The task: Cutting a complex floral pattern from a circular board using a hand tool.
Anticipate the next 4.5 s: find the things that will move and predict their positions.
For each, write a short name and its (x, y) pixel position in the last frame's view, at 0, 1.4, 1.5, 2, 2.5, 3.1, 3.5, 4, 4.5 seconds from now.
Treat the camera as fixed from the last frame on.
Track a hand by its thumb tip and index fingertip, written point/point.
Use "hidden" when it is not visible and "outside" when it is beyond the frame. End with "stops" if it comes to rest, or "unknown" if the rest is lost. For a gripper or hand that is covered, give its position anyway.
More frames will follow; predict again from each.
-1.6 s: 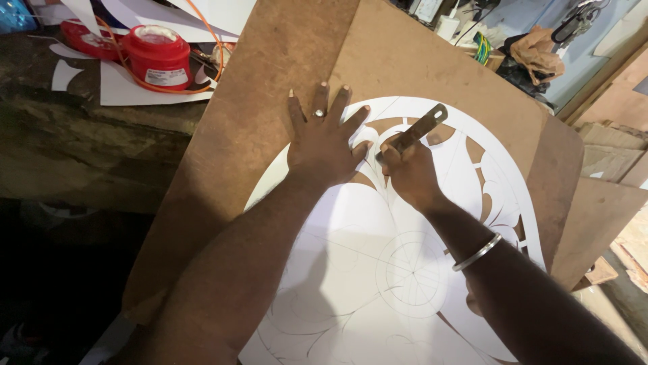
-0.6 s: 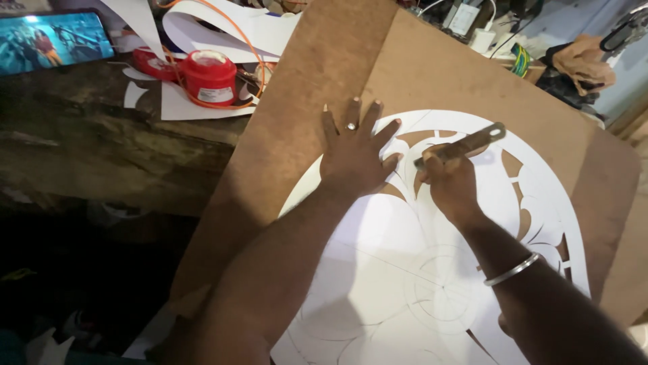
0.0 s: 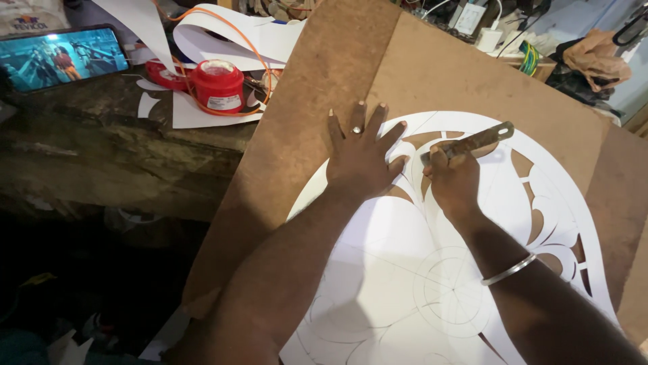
flat metal cutting knife: (469, 143) (467, 143) (466, 143) (463, 133) (460, 138) (457, 142) (457, 143) (454, 150) (452, 153)
right hand: (435, 149)/(429, 157) (432, 148)/(429, 151) (431, 148)/(428, 152) (432, 144)/(430, 147) (431, 150)/(427, 150) (426, 153)/(424, 156) (427, 158)/(422, 161) (424, 164)/(422, 169) (423, 169)/(422, 174)

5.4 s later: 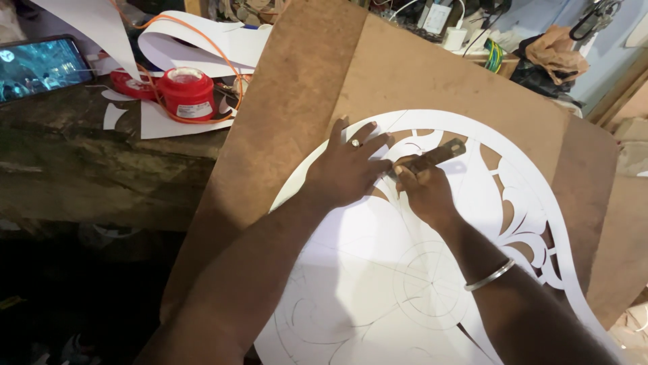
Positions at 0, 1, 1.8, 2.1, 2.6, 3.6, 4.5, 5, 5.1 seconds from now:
flat metal cutting knife: (428, 159) (452, 168) (450, 167) (454, 168) (453, 167) (459, 166) (458, 161) (487, 122) (479, 131)
white circular floral-pattern board: (423, 267) (423, 267) (423, 267) (423, 267) (423, 267) (423, 267) (445, 255) (487, 224) (488, 224)
left hand: (376, 180)/(384, 169) (372, 169)/(382, 152) (385, 171)/(387, 155) (388, 170)/(389, 164) (266, 130)/(263, 127) (240, 328)/(240, 319) (280, 282)/(280, 272) (364, 315)/(368, 301) (375, 326)/(371, 317)
right hand: (400, 168)/(396, 169) (416, 172)/(411, 170) (416, 170)/(410, 169) (417, 170)/(411, 169) (417, 170)/(412, 170) (423, 168)/(416, 166) (433, 151)/(430, 144) (465, 113)/(460, 106) (456, 122)/(451, 114)

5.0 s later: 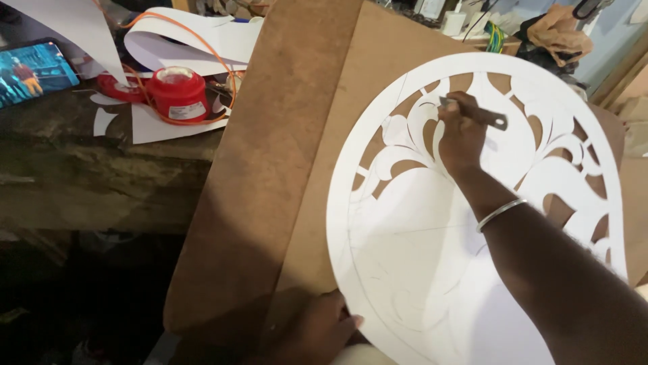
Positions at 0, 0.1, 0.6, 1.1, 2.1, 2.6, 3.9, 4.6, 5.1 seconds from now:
flat metal cutting knife: (475, 113) (467, 122) (459, 141) (471, 142) (431, 184) (426, 178) (418, 181) (416, 183) (416, 187)
left hand: (357, 314)/(362, 298) (368, 323)/(365, 315) (362, 233)/(361, 192) (384, 261)/(367, 211) stops
right hand: (452, 104)/(447, 97) (444, 114)/(439, 105) (436, 130)/(432, 123) (439, 140)/(435, 138) (401, 185)/(398, 188) (399, 183)/(396, 186) (391, 191)/(389, 193) (390, 194)/(389, 197) (389, 200)/(390, 202)

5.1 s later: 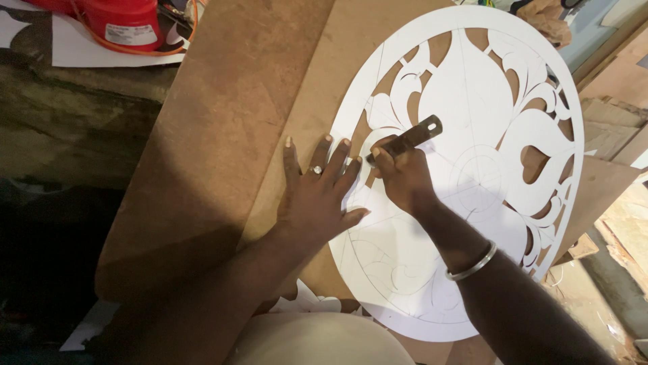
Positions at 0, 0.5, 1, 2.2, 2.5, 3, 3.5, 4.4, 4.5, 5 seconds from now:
flat metal cutting knife: (407, 140) (404, 150) (425, 142) (418, 129) (415, 130) (413, 130) (411, 132) (404, 137) (407, 135) (416, 125)
right hand: (376, 151)/(375, 153) (378, 156)/(375, 160) (388, 143)/(384, 144) (387, 136)/(382, 138) (383, 137)/(379, 140) (382, 140)/(379, 144) (380, 144)/(378, 149) (376, 151)/(374, 158) (379, 150)/(376, 155) (383, 134)/(381, 137)

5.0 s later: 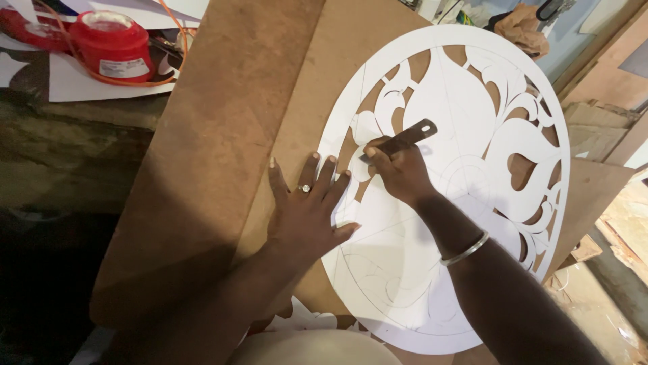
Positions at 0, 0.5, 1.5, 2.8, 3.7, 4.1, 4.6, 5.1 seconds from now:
flat metal cutting knife: (401, 141) (386, 136) (428, 136) (413, 196) (398, 190) (396, 192) (388, 193) (384, 187)
left hand: (354, 226)/(345, 173) (355, 226)/(347, 173) (358, 227)/(350, 174) (358, 245)/(358, 214) (358, 244)/(357, 209) (358, 243)/(356, 211) (356, 247)/(346, 210) (355, 249)/(344, 209)
right hand: (370, 151)/(369, 154) (365, 148)/(364, 149) (388, 148)/(383, 152) (381, 195)/(375, 198) (372, 198)/(370, 200) (369, 201)/(368, 202) (363, 201)/(360, 202) (359, 201)/(359, 203)

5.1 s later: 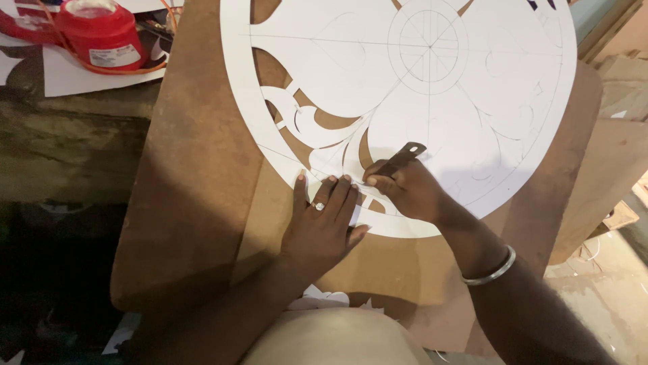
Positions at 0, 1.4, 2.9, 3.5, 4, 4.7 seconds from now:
flat metal cutting knife: (396, 162) (428, 163) (429, 160) (402, 206) (412, 182) (390, 160)
white circular floral-pattern board: (412, 83) (412, 83) (420, 54) (463, 143) (457, 138) (457, 147)
left hand: (365, 229)/(352, 187) (360, 178)/(366, 172) (341, 243)/(333, 195) (341, 190)/(330, 143) (343, 202)/(341, 153) (339, 206)/(336, 166)
right hand: (369, 178)/(370, 180) (391, 165)/(386, 164) (393, 159)/(388, 157) (365, 202)/(359, 193) (374, 176)/(368, 173) (357, 160)/(354, 169)

